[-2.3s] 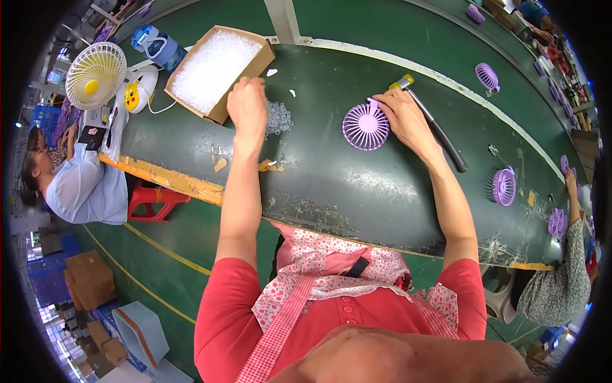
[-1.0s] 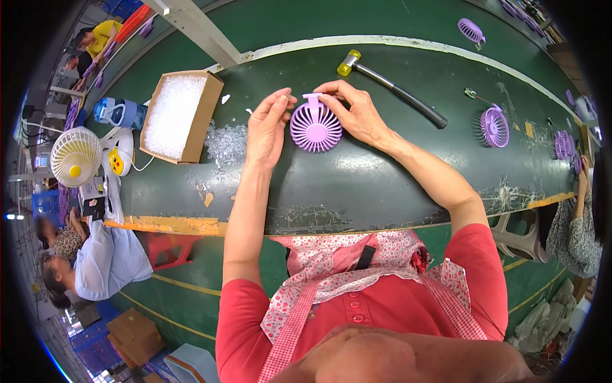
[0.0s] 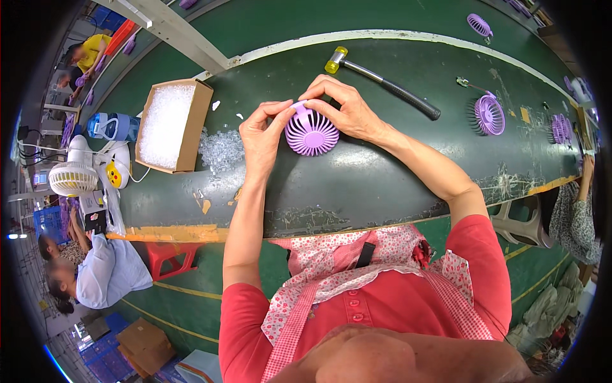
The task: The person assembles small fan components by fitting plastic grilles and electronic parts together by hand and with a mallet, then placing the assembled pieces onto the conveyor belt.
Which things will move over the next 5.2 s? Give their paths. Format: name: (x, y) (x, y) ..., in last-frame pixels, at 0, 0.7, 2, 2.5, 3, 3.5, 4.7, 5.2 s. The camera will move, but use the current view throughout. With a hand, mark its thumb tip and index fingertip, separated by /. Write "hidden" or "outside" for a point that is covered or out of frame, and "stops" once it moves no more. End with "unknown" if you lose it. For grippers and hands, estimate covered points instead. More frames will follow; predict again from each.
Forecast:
purple fan grille with wired board: (312, 131) (292, 110) (468, 23) stops
purple fan grille with wired board: (490, 115) (490, 115) (490, 115) (440, 60) (288, 86) (276, 91) (290, 101) (287, 100)
left hand: (290, 112)/(287, 101) (293, 113)/(284, 104) (279, 107)/(277, 95) (290, 108)/(290, 95) (291, 117)/(304, 104) (289, 113)/(299, 99) (303, 115)/(294, 108) (304, 114)/(298, 109)
right hand: (307, 105)/(304, 100) (307, 104)/(310, 98) (443, 61)/(456, 62) (441, 84)/(442, 81) (318, 88)/(302, 81) (308, 102)/(309, 94) (310, 104)/(304, 107) (314, 106)/(305, 106)

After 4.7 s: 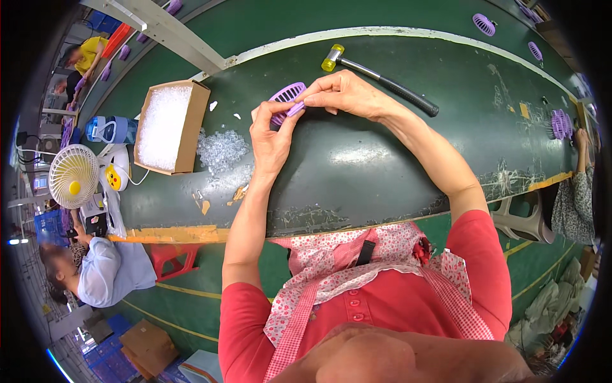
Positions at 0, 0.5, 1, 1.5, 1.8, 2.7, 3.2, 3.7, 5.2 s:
yellow-headed mallet with black grip: (381, 79) (381, 79) (381, 79) (381, 79) (381, 79) (361, 57) (382, 71) stops
purple fan grille with wired board: (287, 100) (284, 99) (292, 101) (311, 109) (317, 114) (322, 111) (321, 115) (309, 120) (300, 131)
left hand: (300, 113)/(291, 107) (301, 113)/(295, 107) (300, 113)/(289, 108) (297, 107)/(287, 92) (322, 124)/(311, 102) (327, 131)/(315, 107) (231, 119)/(226, 113) (252, 103)/(251, 98) (279, 106)/(281, 100)
right hand: (306, 102)/(301, 105) (311, 104)/(302, 104) (309, 105)/(302, 105) (315, 81)/(316, 81) (328, 85)/(327, 82) (361, 75)/(353, 61) (336, 84)/(327, 72) (313, 92)/(311, 86) (308, 102)/(309, 97)

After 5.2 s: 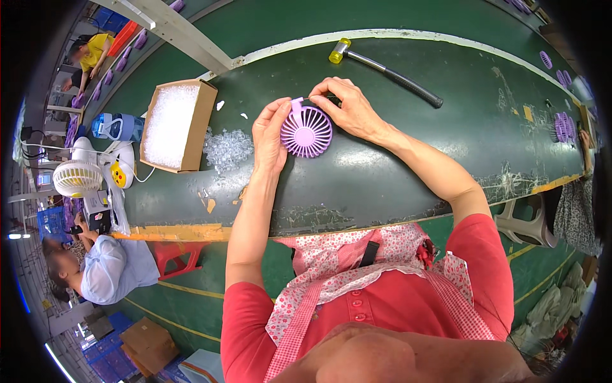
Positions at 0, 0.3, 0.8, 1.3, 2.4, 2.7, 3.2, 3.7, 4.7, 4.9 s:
purple fan grille with wired board: (306, 131) (306, 127) (310, 95) (517, 47) stops
purple fan grille with wired board: hidden hidden (562, 127) (562, 127) (562, 127) (562, 127) (562, 127) (562, 127) (552, 126) (522, 88)
left hand: (286, 104)/(288, 99) (288, 103)/(290, 98) (283, 101)/(279, 90) (344, 133)/(345, 122) (360, 249)/(379, 239) (369, 209)/(381, 204) (368, 187)/(375, 179) (400, 189)/(411, 175) (436, 192)/(444, 179) (439, 184)/(446, 172)
right hand: (315, 101)/(316, 96) (313, 99)/(315, 94) (316, 70)/(316, 67) (447, 83)/(449, 69) (486, 156)/(493, 145) (485, 158)/(491, 145) (473, 169)/(471, 156) (470, 165)/(467, 156) (548, 129)/(551, 131) (520, 106)/(522, 101)

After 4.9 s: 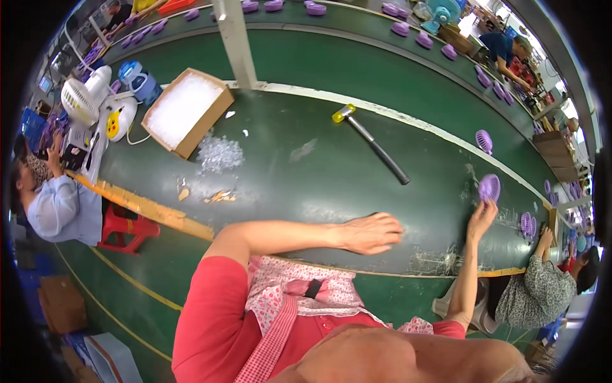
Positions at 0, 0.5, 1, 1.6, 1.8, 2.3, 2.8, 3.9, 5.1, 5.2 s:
yellow-headed mallet with black grip: (373, 144) (373, 144) (373, 144) (373, 144) (373, 144) (373, 144) (373, 144) (383, 139) (383, 170) (383, 170)
purple fan grille with wired board: (490, 188) (328, 154) (297, 135) (295, 131) (301, 134) (310, 145) (333, 158) (325, 160) (319, 163) (318, 164)
left hand: (388, 249)/(397, 241) (333, 182)/(343, 176) (314, 157)/(318, 150) (309, 152)/(312, 146) (309, 152)/(310, 148) (315, 157)/(310, 150) (328, 173)/(328, 154) (325, 180)/(329, 161) (239, 136)/(240, 136) (238, 134)/(240, 135)
right hand: (483, 203)/(486, 199) (353, 155)/(339, 146) (324, 150)/(327, 135) (319, 162)/(321, 159) (320, 157)/(322, 155) (324, 153)/(319, 149) (349, 144)/(350, 143) (386, 148)/(387, 137) (339, 150)/(339, 143) (339, 151)/(338, 144)

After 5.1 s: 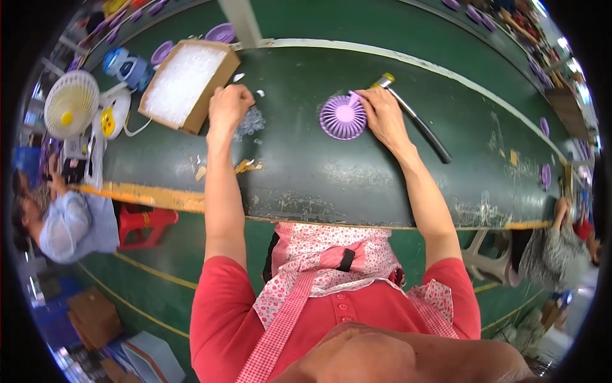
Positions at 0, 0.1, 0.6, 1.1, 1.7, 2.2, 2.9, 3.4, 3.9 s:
purple fan grille with wired board: (343, 117) (347, 116) (356, 116) (352, 127) (354, 126) (358, 133) (356, 130) (356, 129) (390, 68)
left hand: (248, 102)/(249, 101) (247, 99)/(249, 101) (271, 86)/(275, 77) (319, 96)/(324, 88) (325, 99)/(331, 93) (330, 107)/(333, 102) (327, 102)/(331, 98) (328, 101)/(332, 97) (356, 105)/(360, 95)
right hand: (362, 100)/(360, 93) (361, 101)/(360, 94) (363, 96)/(361, 91) (348, 106)/(346, 100) (349, 105)/(349, 100) (348, 108)/(345, 103) (351, 106)/(353, 103) (352, 103)/(353, 102) (400, 59)/(399, 58)

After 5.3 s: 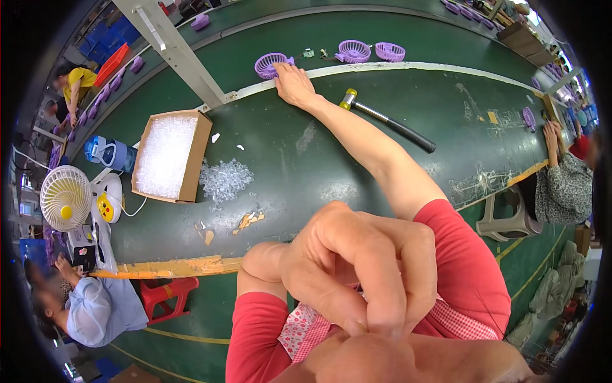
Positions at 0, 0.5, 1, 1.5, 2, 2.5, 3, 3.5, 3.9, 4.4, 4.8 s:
purple fan grille with wired board: (272, 65) (278, 71) (310, 116) (318, 118) (297, 126) (295, 116) (295, 116) (296, 120) (299, 125) (317, 124) (324, 141)
left hand: (341, 344)/(367, 346) (323, 354)/(345, 368) (413, 317)/(396, 291) (321, 146)/(320, 120) (309, 141)/(309, 128) (300, 146)/(311, 143) (301, 148)/(308, 149) (299, 143)/(303, 135) (304, 144)/(306, 135) (313, 143)/(308, 141) (318, 148)/(311, 142)
right hand: (277, 79)/(274, 66) (292, 84)/(286, 78) (321, 132)/(316, 124) (339, 121)/(327, 104) (320, 135)/(316, 124) (322, 147)/(324, 143) (320, 151)/(320, 135) (319, 140)/(321, 136) (315, 151)/(317, 146) (325, 136)/(317, 134) (325, 142)/(321, 141)

